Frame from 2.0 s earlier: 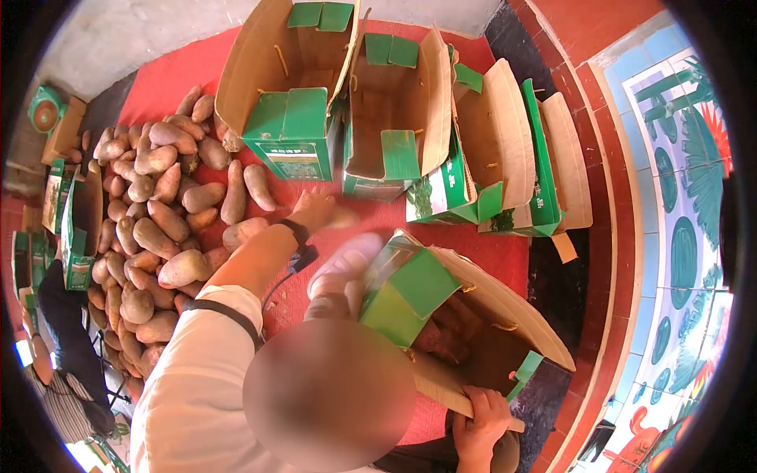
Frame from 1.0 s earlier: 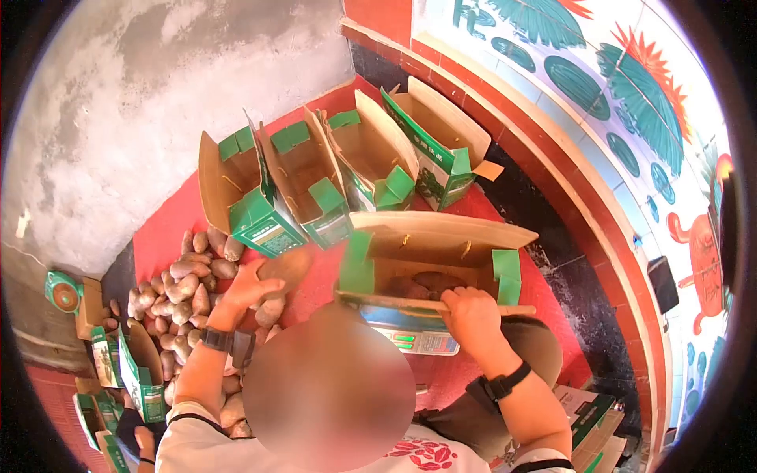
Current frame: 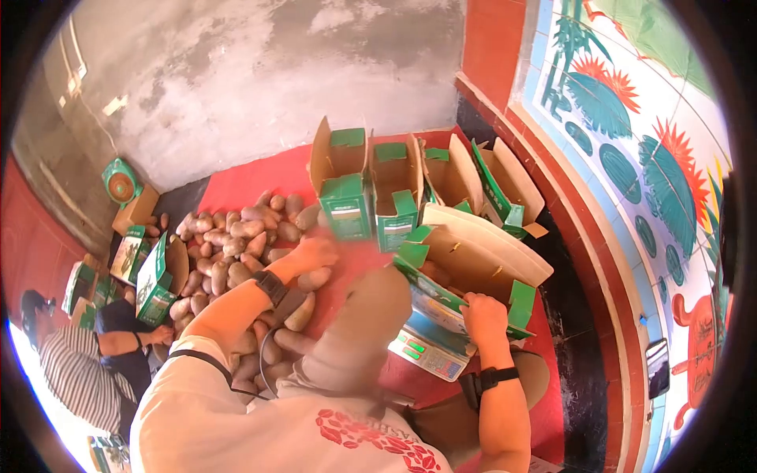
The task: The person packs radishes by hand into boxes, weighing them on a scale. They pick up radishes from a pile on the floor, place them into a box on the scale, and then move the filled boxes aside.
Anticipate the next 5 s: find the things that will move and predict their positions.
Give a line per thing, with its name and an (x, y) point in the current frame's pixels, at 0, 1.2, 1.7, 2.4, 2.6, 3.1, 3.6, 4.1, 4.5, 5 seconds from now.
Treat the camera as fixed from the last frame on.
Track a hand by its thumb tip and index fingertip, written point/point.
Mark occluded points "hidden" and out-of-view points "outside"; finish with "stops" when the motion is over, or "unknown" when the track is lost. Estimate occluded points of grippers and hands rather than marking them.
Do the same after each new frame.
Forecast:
green cardboard box with open flaps: (467, 279) (450, 270) (447, 265) (449, 264) (449, 264) (453, 265) (458, 269) (463, 279) (469, 282) (473, 281)
large pink tapered radish: hidden (316, 351) (316, 351) (316, 351) (313, 353) (312, 331) (329, 335) (330, 299) (370, 222) (459, 281)
left hand: (334, 262)/(335, 250) (301, 351)/(305, 348) (322, 355)/(323, 353) (317, 359)/(317, 359) (309, 360)/(309, 357) (317, 334)/(320, 325) (326, 335)/(324, 336) (324, 305)/(319, 294) (348, 240)/(341, 215) (443, 283)/(455, 260)
right hand: (462, 308)/(470, 303) (460, 314)/(463, 306) (460, 313)/(460, 302) (460, 313)/(462, 301) (460, 314)/(462, 303) (460, 316)/(463, 307) (460, 318)/(462, 308) (455, 323)/(463, 315) stops

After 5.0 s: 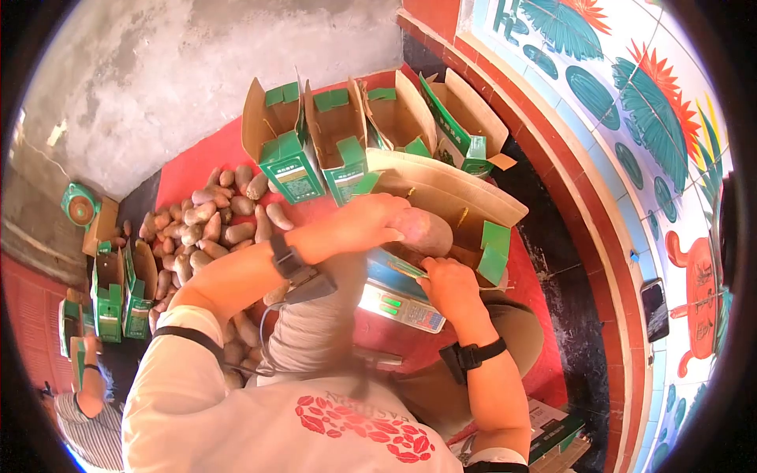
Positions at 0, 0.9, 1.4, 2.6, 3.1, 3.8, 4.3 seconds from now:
green cardboard box with open flaps: (433, 228) (419, 223) (407, 214) (404, 213) (402, 212) (412, 215) (422, 217)
long reddish-brown radish: hidden hidden (300, 345) (319, 356) (323, 356) (304, 317) (297, 308)
left hand: (396, 237)/(406, 207) (286, 232)/(290, 234) (285, 327)/(288, 319) (304, 363)/(300, 350) (311, 361)/(314, 350) (295, 326)/(289, 314) (299, 314)/(292, 301)
right hand: (421, 281)/(427, 271) (419, 276)/(425, 266) (419, 273)/(420, 259) (419, 274)/(421, 255) (417, 272)/(420, 255) (419, 275)/(424, 257) (419, 275)/(429, 264)

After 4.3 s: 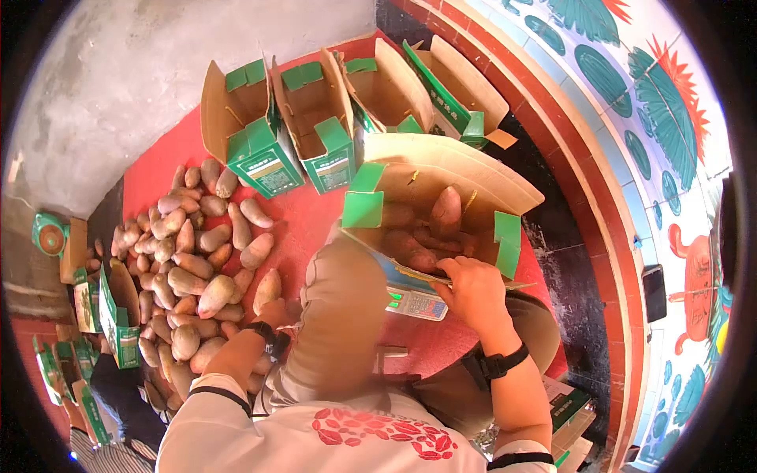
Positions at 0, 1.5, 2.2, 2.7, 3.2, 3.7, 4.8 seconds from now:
green cardboard box with open flaps: (435, 220) (455, 227) (451, 234) (444, 229) stops
long reddish-brown radish: (292, 315) (398, 237) (383, 233) stops
left hand: (297, 324)/(287, 309) (397, 227)/(409, 203) (331, 235)/(334, 207) (320, 232)/(320, 204) (315, 228)/(316, 206) stops

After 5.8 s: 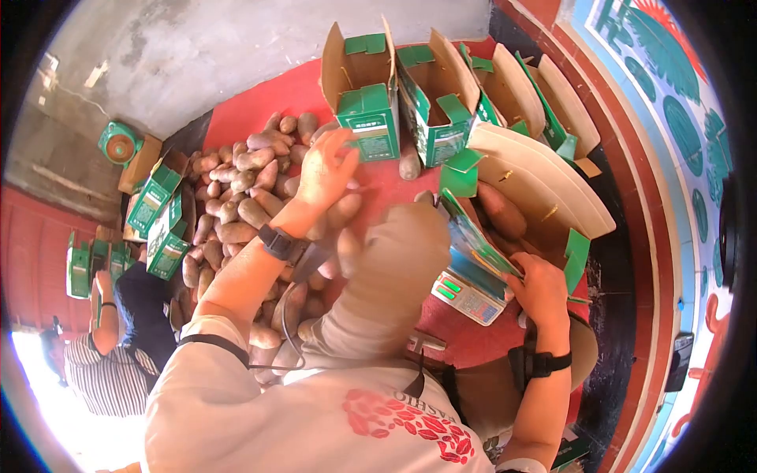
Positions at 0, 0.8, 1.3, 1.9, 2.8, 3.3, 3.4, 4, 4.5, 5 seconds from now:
left hand: (355, 153)/(356, 137) (299, 291)/(298, 287) (312, 301)/(313, 294) (320, 277)/(310, 247) (332, 238)/(317, 199) (331, 237)/(319, 204) (332, 242)/(318, 213) (325, 251)/(324, 245) (318, 255)/(323, 246) (362, 170)/(366, 162)
right hand: (508, 278)/(516, 262) (507, 276)/(514, 256) (505, 274)/(513, 256) (505, 275)/(516, 257) (534, 284)/(542, 272) (535, 280)/(542, 269) (535, 280)/(543, 270) (534, 274)/(541, 269) (531, 272)/(535, 266) (579, 291)/(587, 283)

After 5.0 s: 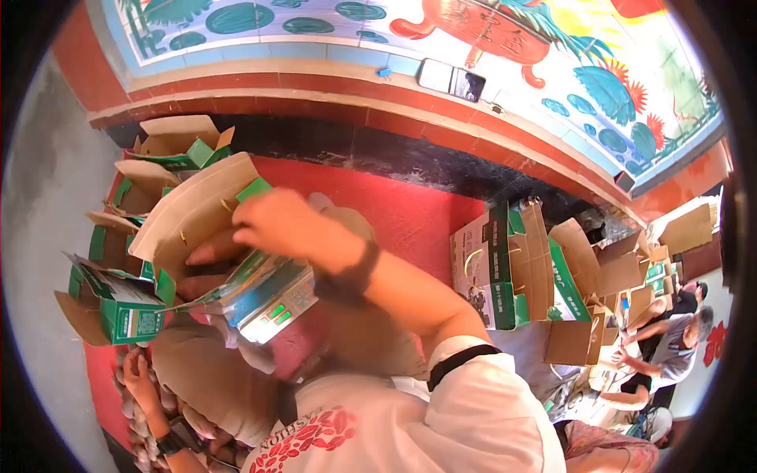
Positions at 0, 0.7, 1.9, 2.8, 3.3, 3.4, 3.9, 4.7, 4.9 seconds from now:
green and white printed cardboard box: (499, 267) (503, 268) (407, 194) (91, 179) (54, 166) (62, 163) (88, 162) (103, 151) (103, 151)
left hand: (140, 358)/(137, 351) (128, 340)/(129, 332) (147, 337)/(139, 330) (156, 358)/(142, 352) (154, 362)/(138, 355) (154, 362)/(138, 355) (154, 361)/(140, 356) (160, 345)/(139, 331) (167, 330)/(145, 308)
right hand: (240, 239)/(244, 224) (485, 254)/(493, 252) (449, 233)/(449, 227) (108, 103)/(112, 93) (61, 115)/(60, 105) (74, 120)/(70, 114) (91, 102)/(84, 102) (138, 144)/(128, 132) (209, 185)/(202, 165)

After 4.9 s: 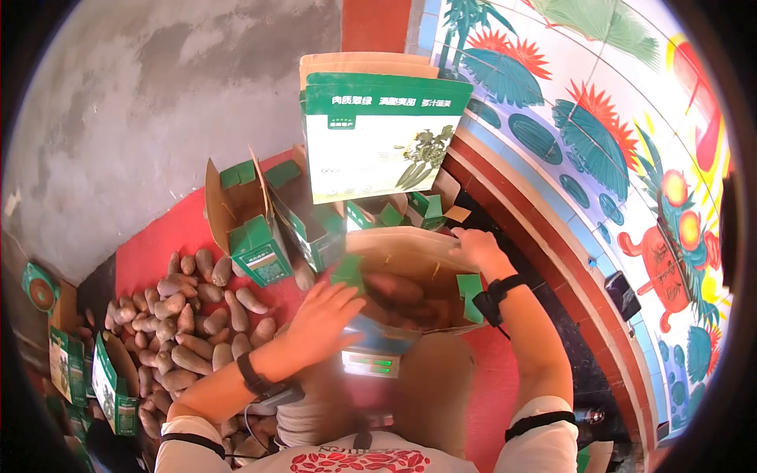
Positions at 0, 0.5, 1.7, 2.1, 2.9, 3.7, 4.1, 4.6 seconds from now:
green cardboard box with open flaps: (407, 291) (406, 288) (541, 427) (524, 451) (523, 453) (530, 469) (551, 461) hidden
left hand: (358, 331)/(361, 303) (356, 319)/(350, 313) (513, 399)/(514, 398) (506, 363)/(526, 357) (385, 350)/(397, 324) (391, 346)/(399, 324) (384, 350)/(388, 327) (383, 349)/(380, 328)
right hand: (452, 253)/(455, 231) (458, 255)/(461, 252) (571, 444)/(572, 445) (570, 450)/(572, 446) (487, 389)/(489, 388) (487, 442)/(490, 437) (497, 442)/(499, 438) (510, 277)/(510, 266)

